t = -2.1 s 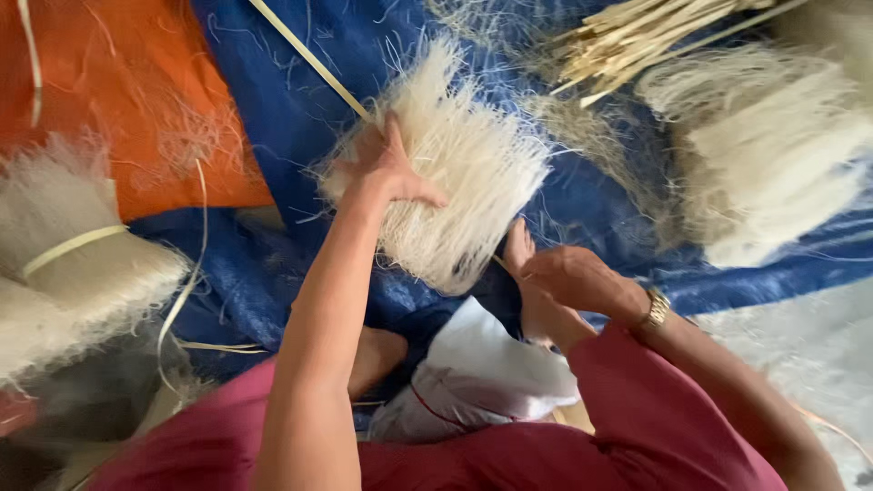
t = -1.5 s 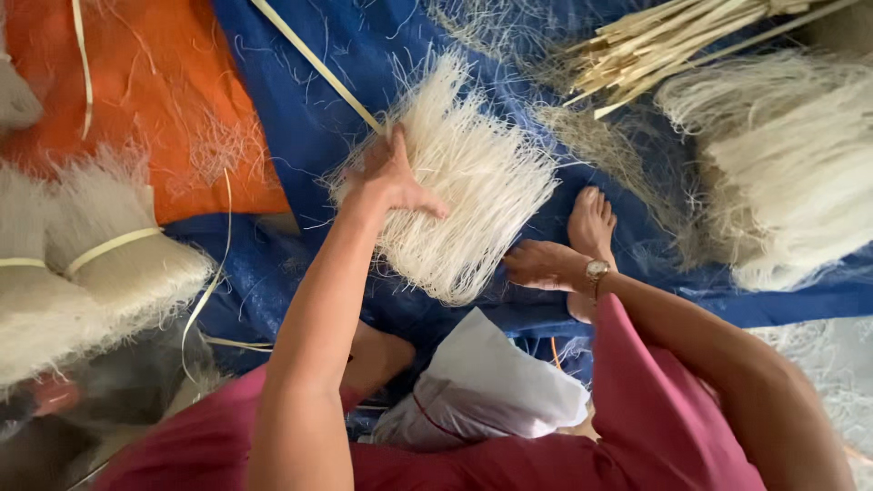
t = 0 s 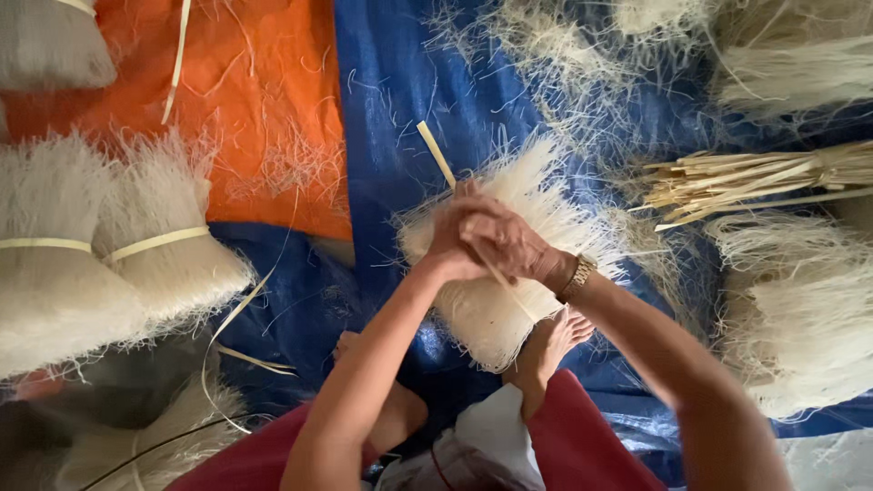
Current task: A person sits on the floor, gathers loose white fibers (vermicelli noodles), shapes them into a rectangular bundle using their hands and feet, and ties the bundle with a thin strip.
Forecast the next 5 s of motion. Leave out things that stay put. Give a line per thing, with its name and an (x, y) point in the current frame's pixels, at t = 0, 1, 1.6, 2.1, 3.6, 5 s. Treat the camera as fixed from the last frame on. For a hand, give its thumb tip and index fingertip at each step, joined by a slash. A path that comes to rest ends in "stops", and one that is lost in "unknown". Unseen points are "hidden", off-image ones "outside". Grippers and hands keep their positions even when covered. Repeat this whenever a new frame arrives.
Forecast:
thin bamboo tying strip: (484, 259) (482, 244) (485, 247) (485, 238) (486, 248) (469, 246)
left hand: (523, 257)/(497, 196) (453, 203)/(449, 211) (461, 209)/(456, 226) (469, 201)/(463, 209) (480, 221)/(473, 243) (464, 218)/(456, 232)
right hand: (470, 255)/(471, 250) (477, 234)/(472, 236) (471, 213)/(465, 208) (469, 188)/(469, 187) (470, 205)/(467, 191) (656, 214)/(673, 229)

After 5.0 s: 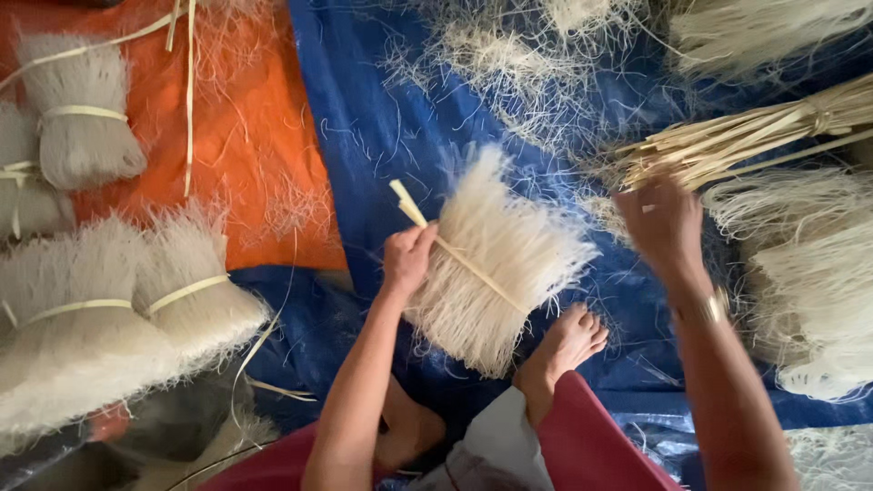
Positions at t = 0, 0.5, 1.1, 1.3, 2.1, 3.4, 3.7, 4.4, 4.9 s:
white vermicelli noodle bundle: (491, 266) (455, 257) (446, 240) (447, 239) (464, 247) (432, 256) (429, 259) (439, 254) (466, 255)
thin bamboo tying strip: (461, 259) (425, 260) (413, 252) (419, 253) (436, 259) (415, 257) (412, 260) (414, 257) (422, 258)
left hand: (439, 234)/(436, 247) (388, 258)/(396, 257) (391, 265)/(400, 270) (393, 268)/(400, 269) (405, 268)/(405, 266) (395, 272)/(403, 281) (400, 269)/(408, 274) (409, 268)/(419, 265) (399, 239)/(400, 238)
right hand: (616, 198)/(639, 210) (519, 261)/(510, 253) (481, 241)/(497, 212) (484, 245)/(503, 214) (508, 231)/(519, 232) (588, 230)/(548, 226) (476, 298)/(506, 229) (464, 226)/(482, 240) (489, 284)/(492, 256)

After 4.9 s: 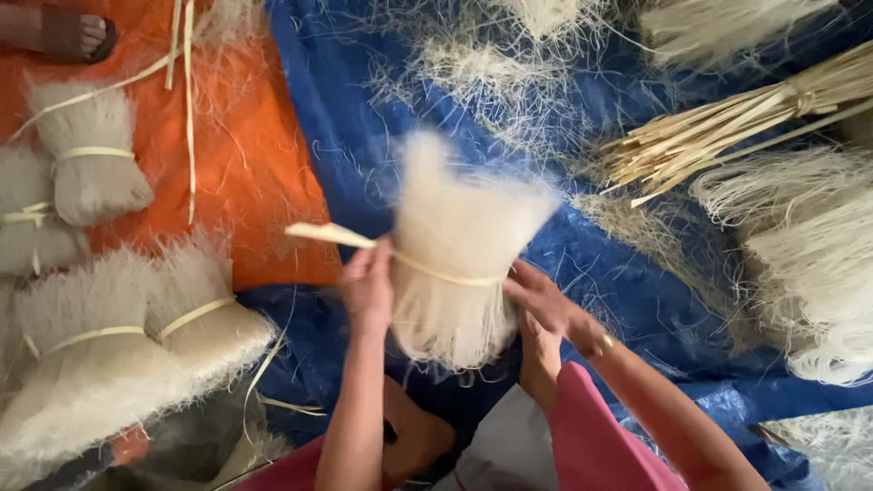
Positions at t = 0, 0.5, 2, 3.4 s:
white vermicelli noodle bundle: (457, 259) (500, 274) (505, 279) (515, 271)
thin bamboo tying strip: (416, 266) (506, 317) (491, 273) (474, 242)
left hand: (391, 249)/(393, 248) (510, 313)/(510, 290) (502, 293)/(502, 290) (489, 265)/(491, 268)
right hand: (480, 286)/(483, 258) (520, 332)/(515, 283) (500, 293)/(502, 295) (475, 249)/(479, 251)

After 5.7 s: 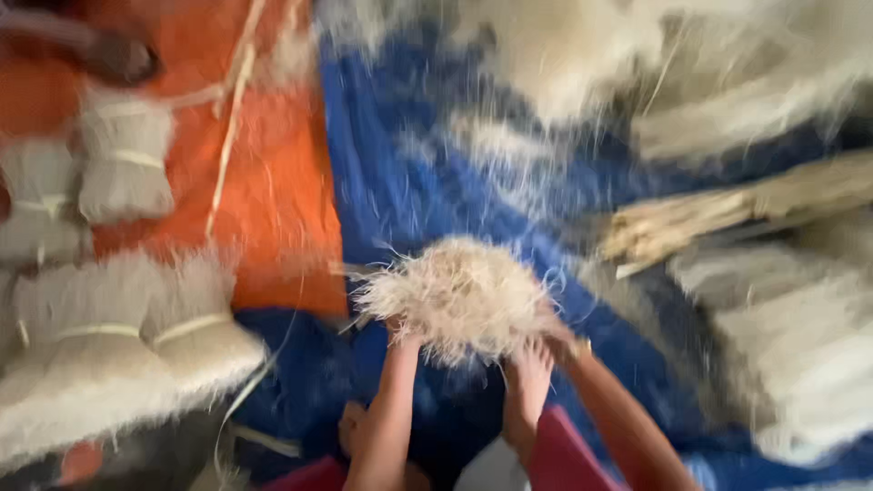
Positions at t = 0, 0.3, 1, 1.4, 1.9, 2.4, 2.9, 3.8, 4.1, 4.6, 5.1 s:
white vermicelli noodle bundle: (461, 300) (462, 253) (488, 266) (489, 268) (477, 274) (473, 271) (483, 292) (478, 285) (486, 283) (508, 274) (522, 297)
thin bamboo tying strip: (357, 273) (426, 282) (452, 281) (451, 285) (451, 280) (447, 280) (366, 269) (386, 240) (400, 232) (486, 276) (499, 303)
left hand: (425, 294)/(427, 288) (404, 261)/(405, 266) (442, 289)/(443, 293) (446, 293)/(447, 296) (432, 294)/(434, 291) (435, 298)/(436, 295) (413, 279)/(420, 271) (400, 278)/(420, 263) (424, 272)/(427, 264) (480, 250)/(481, 251) (510, 300)/(506, 287)
right hand: (518, 297)/(512, 266) (502, 287)/(518, 256) (483, 367)/(480, 284) (493, 381)/(483, 279) (629, 280)/(607, 256) (557, 253)/(541, 256) (547, 266)/(527, 249) (546, 292)/(531, 238) (562, 269)/(541, 252) (498, 350)/(520, 326) (534, 305)/(535, 303)

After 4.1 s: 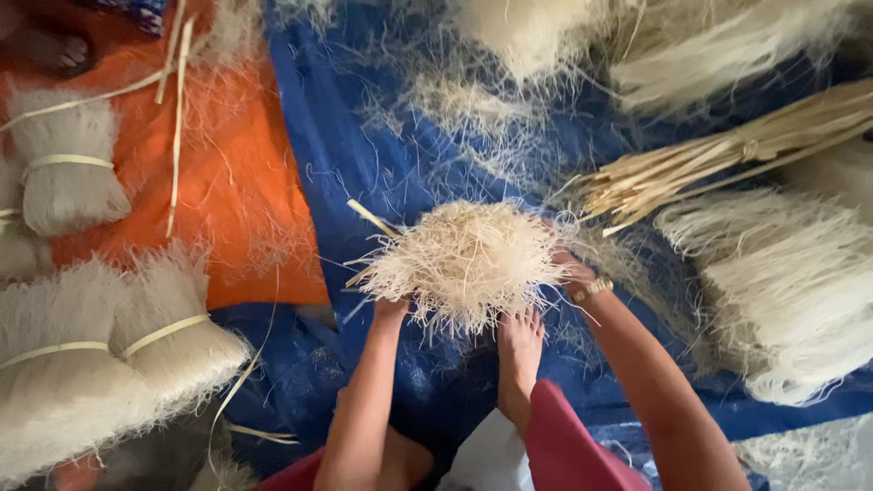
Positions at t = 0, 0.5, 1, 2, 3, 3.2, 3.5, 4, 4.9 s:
white vermicelli noodle bundle: (467, 265) (487, 254) (501, 278) (501, 283) (508, 288) (516, 279) (521, 271) stops
thin bamboo tying strip: (372, 220) (464, 259) (478, 286) (477, 282) (458, 261) (471, 243) (526, 223) (516, 234) (512, 243)
left hand: (401, 259)/(404, 250) (456, 232)/(457, 233) (489, 283)/(484, 270) (482, 276)/(481, 267) (477, 280)/(469, 267) (463, 299)/(449, 273) (362, 290)/(343, 273) (515, 266)/(500, 244) (512, 257)/(519, 256)
right hand: (543, 244)/(520, 228) (484, 332)/(504, 306) (511, 287)/(512, 285) (491, 278)/(489, 266) (483, 276)/(484, 279) (491, 261)/(489, 260) (523, 234)/(529, 261) (516, 247)/(513, 253) (511, 228)/(517, 243)

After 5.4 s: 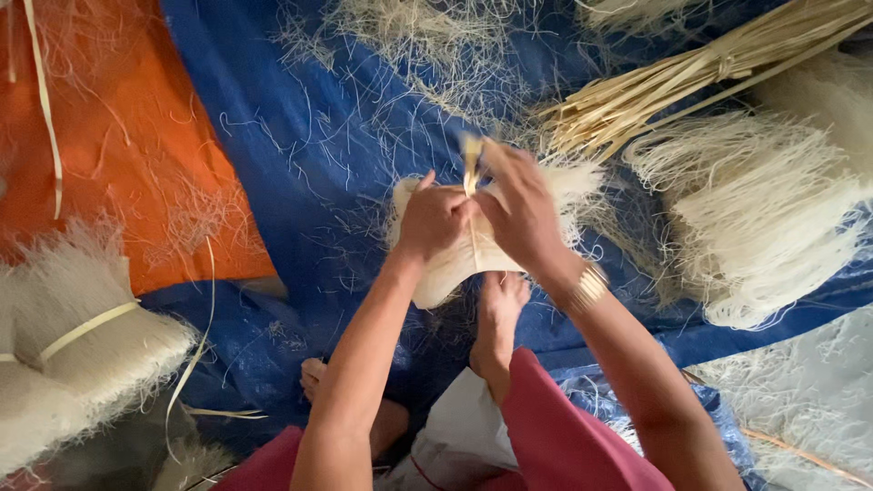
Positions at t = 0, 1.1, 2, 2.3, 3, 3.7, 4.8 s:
white vermicelli noodle bundle: (484, 228) (482, 276) (478, 273) (476, 271) (481, 277) (475, 275) (470, 286)
thin bamboo tying strip: (471, 202) (468, 234) (458, 217) (467, 209) (475, 207) (474, 215) (468, 233)
left hand: (480, 206)/(462, 225) (472, 242)/(465, 251) (467, 249)/(460, 258) (465, 245)/(460, 249) (460, 260)/(461, 253) (467, 261)/(475, 248) (468, 254)/(466, 262)
right hand: (479, 191)/(476, 161) (494, 298)/(478, 252) (451, 228)/(458, 218) (460, 217)/(471, 209) (477, 210)/(478, 214) (474, 214)/(473, 220) (489, 238)/(485, 239)

